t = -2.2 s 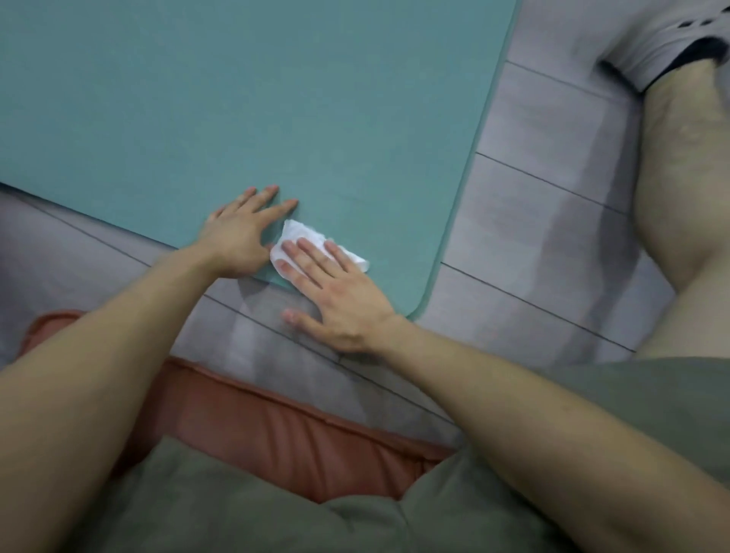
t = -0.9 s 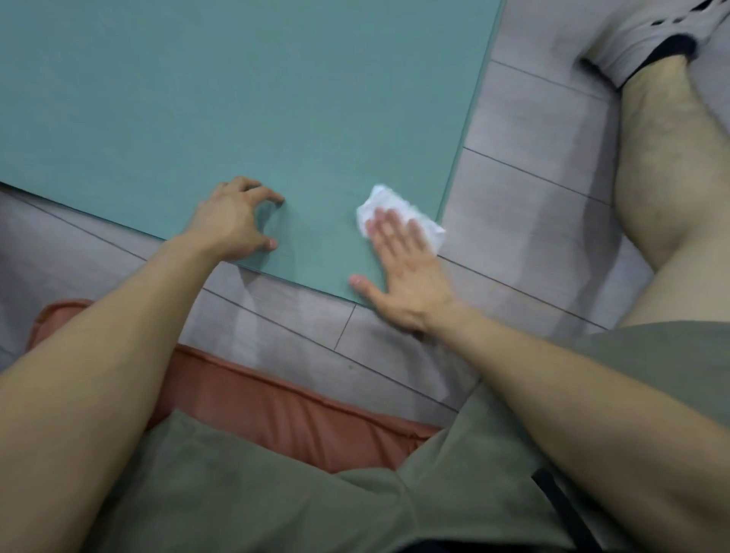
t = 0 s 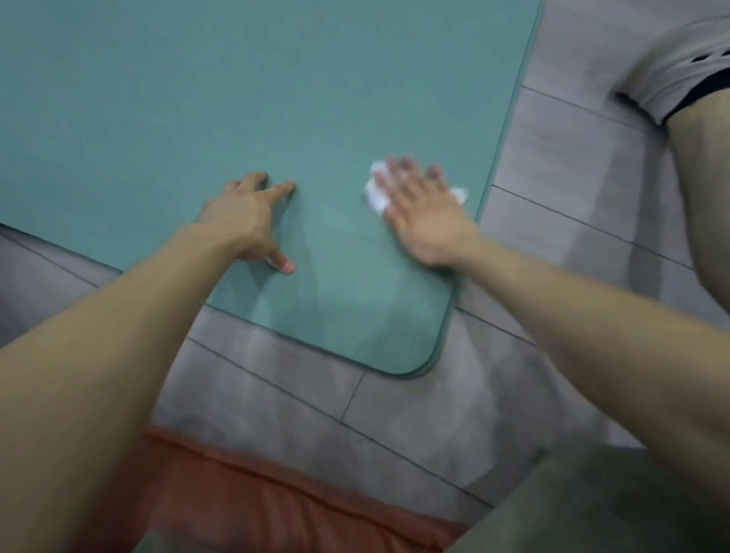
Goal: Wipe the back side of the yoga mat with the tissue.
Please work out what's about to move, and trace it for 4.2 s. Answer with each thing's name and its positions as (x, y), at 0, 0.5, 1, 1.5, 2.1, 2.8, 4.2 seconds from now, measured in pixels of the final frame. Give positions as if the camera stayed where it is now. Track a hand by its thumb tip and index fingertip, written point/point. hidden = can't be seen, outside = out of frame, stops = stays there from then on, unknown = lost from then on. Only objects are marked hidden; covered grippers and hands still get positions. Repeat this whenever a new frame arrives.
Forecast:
green yoga mat: (274, 103) (274, 103) (223, 107) (194, 94) (175, 77) (211, 78) (211, 78)
white tissue: (405, 190) (362, 259) (354, 263) (260, 254) (201, 246) (190, 240) (354, 125)
left hand: (296, 274)/(288, 178) (291, 275)/(232, 251) (305, 293)/(287, 295) (142, 292)/(113, 284) (178, 297)/(144, 265) (243, 311)/(163, 249) (247, 325)/(219, 260)
right hand: (387, 207)/(378, 169) (347, 284)/(334, 242) (349, 290)/(339, 260) (263, 278)/(263, 251) (197, 287)/(176, 250) (188, 284)/(169, 250) (333, 145)/(345, 110)

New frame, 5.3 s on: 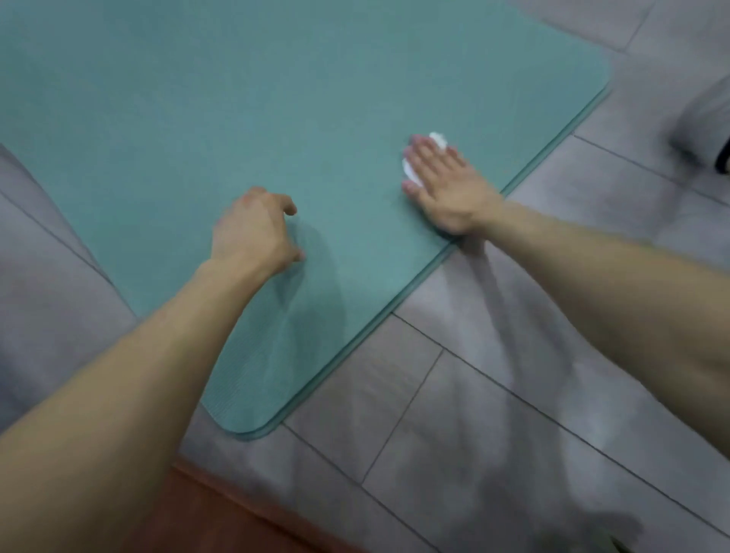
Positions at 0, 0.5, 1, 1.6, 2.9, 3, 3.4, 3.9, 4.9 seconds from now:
green yoga mat: (262, 103) (262, 103) (262, 103) (262, 103) (217, 122) (219, 121) (226, 118) (212, 147) (201, 170)
white tissue: (423, 158) (440, 117) (413, 117) (439, 177) (373, 186) (453, 156) (282, 220) (320, 245) (415, 224)
left hand: (304, 258)/(293, 212) (348, 239)/(331, 154) (351, 236)/(335, 148) (348, 237)/(333, 155) (272, 298)/(282, 254) (296, 284)/(306, 246) (252, 304)/(263, 288) (232, 334)/(240, 332) (274, 350)/(296, 328)
right hand: (402, 180)/(408, 144) (423, 139)/(424, 108) (399, 139)/(399, 108) (417, 200)/(423, 160) (349, 207)/(363, 172) (421, 168)/(443, 136) (272, 255)/(266, 224) (309, 280)/(308, 237) (395, 245)/(401, 207)

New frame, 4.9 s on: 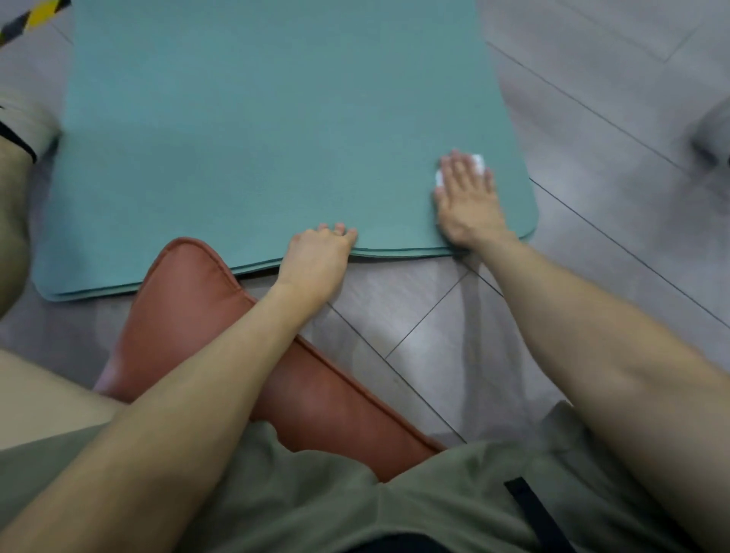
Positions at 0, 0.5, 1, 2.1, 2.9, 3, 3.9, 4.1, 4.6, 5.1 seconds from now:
green yoga mat: (285, 97) (278, 81) (278, 81) (278, 81) (278, 81) (278, 81) (278, 81) (278, 81) (286, 106) (343, 87)
white tissue: (460, 172) (468, 143) (482, 152) (466, 165) (482, 207) (437, 197) (421, 191) (429, 215) (448, 206) (494, 140)
left hand: (327, 249)/(346, 239) (338, 275)/(330, 209) (336, 271)/(333, 207) (416, 231)/(397, 149) (411, 237)/(398, 160) (384, 235)/(378, 159) (379, 268)/(380, 205) (364, 261)/(375, 218) (362, 236)/(370, 215) (372, 258)/(388, 206)
right hand: (440, 186)/(449, 158) (447, 156)/(460, 130) (454, 160)/(474, 133) (439, 179)/(453, 148) (446, 220)/(473, 188) (410, 218)/(424, 183) (404, 217)/(406, 186) (415, 246)/(416, 203) (467, 218)/(457, 198) (502, 165)/(501, 136)

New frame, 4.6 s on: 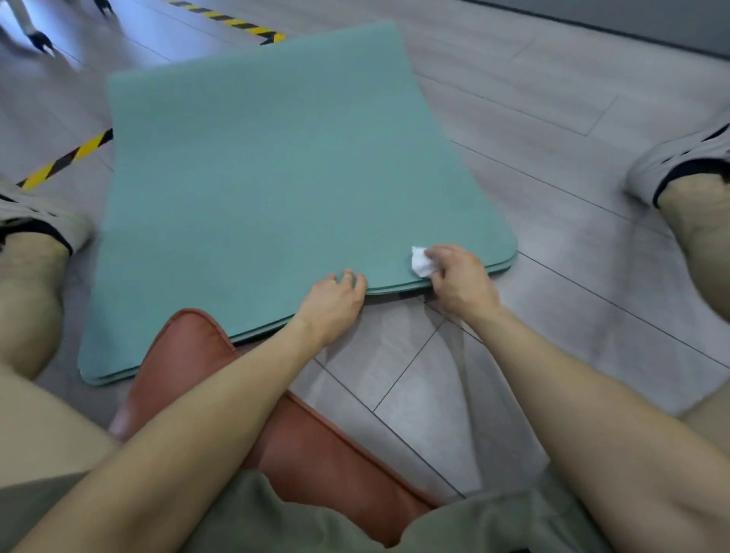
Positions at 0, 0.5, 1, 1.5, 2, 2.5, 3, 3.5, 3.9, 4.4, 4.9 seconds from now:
green yoga mat: (279, 194) (326, 177) (337, 158) (353, 161) (354, 166) (364, 164) (364, 177) stops
white tissue: (423, 262) (453, 206) (450, 191) (374, 220) (334, 262) (303, 243) (271, 253) (236, 226) (234, 207) (224, 197) (210, 202)
left hand: (348, 293)/(355, 276) (361, 314)/(372, 266) (405, 263)/(429, 246) (313, 322)/(325, 292) (256, 260)/(241, 255) (252, 275)/(241, 273) (227, 237)/(215, 203) (189, 212)/(214, 200) (193, 213)/(208, 184) (180, 201)/(207, 183) (179, 194)/(203, 179)
right hand: (440, 271)/(430, 255) (463, 225)/(459, 202) (465, 211)/(458, 180) (392, 241)/(374, 212) (329, 287)/(327, 264) (295, 250)/(299, 225) (273, 267)/(266, 243) (232, 234)/(233, 212) (221, 241)/(225, 213) (210, 219)/(211, 197) (192, 223)/(199, 202)

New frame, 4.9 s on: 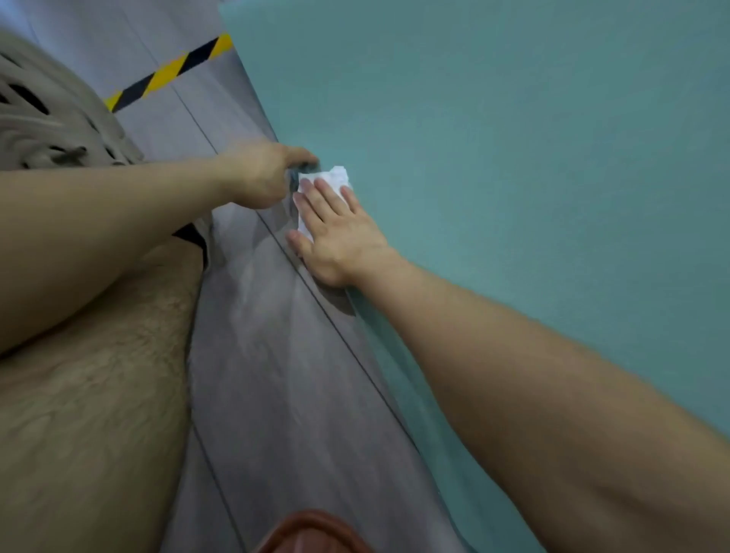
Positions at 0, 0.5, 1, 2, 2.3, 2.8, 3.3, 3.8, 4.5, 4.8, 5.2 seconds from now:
white tissue: (323, 195) (345, 200) (373, 243) (535, 158) (495, 184) (517, 181) (550, 157) (587, 112) (698, 160) (696, 197) (583, 261)
left hand: (279, 174)/(315, 152) (290, 173)/(320, 159) (314, 190)/(313, 159) (368, 234)/(350, 178) (485, 307)/(401, 230) (489, 306)/(401, 233) (481, 309)/(407, 229) (480, 305)/(412, 214) (576, 328)/(503, 209) (567, 326)/(497, 215) (573, 316)/(486, 234)
right hand: (294, 229)/(305, 190) (316, 235)/(323, 194) (356, 279)/(349, 237) (514, 183)/(511, 147) (479, 240)/(464, 203) (496, 230)/(481, 195) (526, 183)/(524, 146) (568, 135)/(561, 108) (654, 191)/(662, 154) (675, 230)/(665, 187) (556, 299)/(555, 253)

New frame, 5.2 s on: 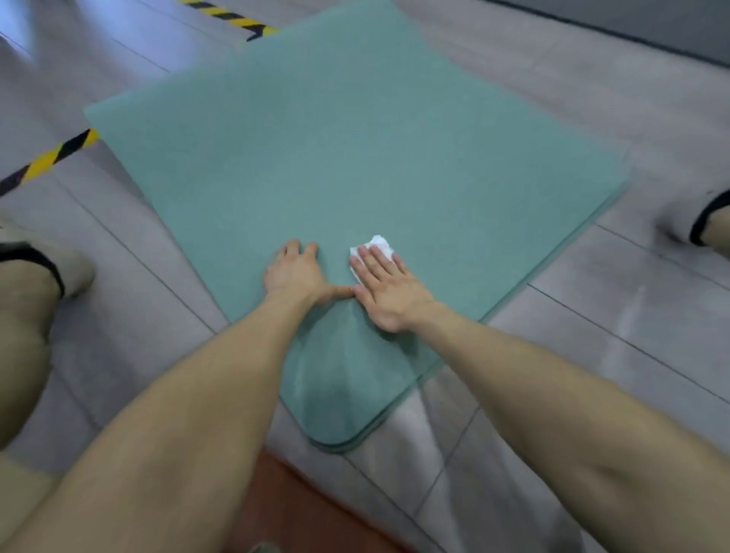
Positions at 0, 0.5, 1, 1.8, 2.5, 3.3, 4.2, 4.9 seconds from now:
white tissue: (372, 257) (372, 224) (416, 167) (449, 131) (412, 138) (554, 130) (463, 123) (473, 119)
left hand: (366, 292)/(313, 251) (320, 218)/(315, 217) (399, 214)/(363, 167) (402, 219)/(363, 162) (393, 220)/(356, 165) (452, 196)/(416, 139) (444, 185)/(408, 135) (427, 171)/(397, 124)
right hand: (358, 284)/(358, 255) (363, 249)/(354, 223) (405, 198)/(403, 171) (441, 147)/(435, 130) (404, 159)/(401, 145) (532, 138)/(547, 125) (448, 142)/(450, 123) (457, 134)/(458, 118)

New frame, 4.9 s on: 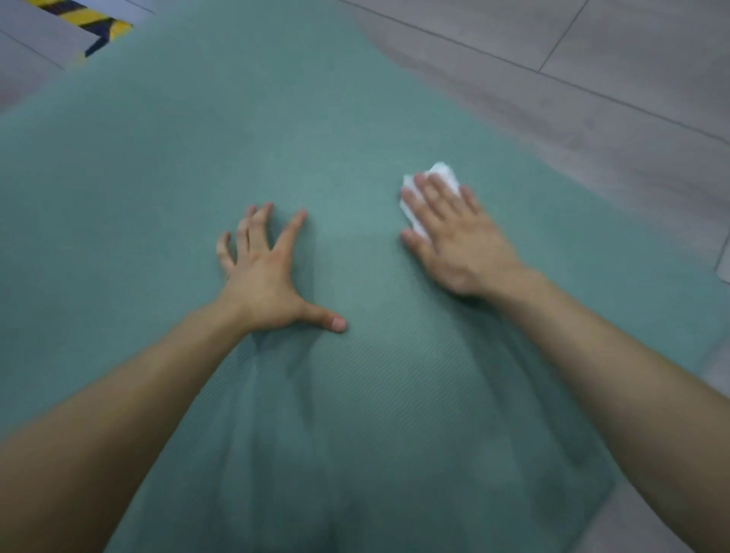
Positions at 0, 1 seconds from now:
white tissue: (430, 193) (407, 99)
left hand: (351, 324)/(304, 211) (349, 326)/(276, 217)
right hand: (404, 229)/(407, 185) (379, 125)/(389, 89)

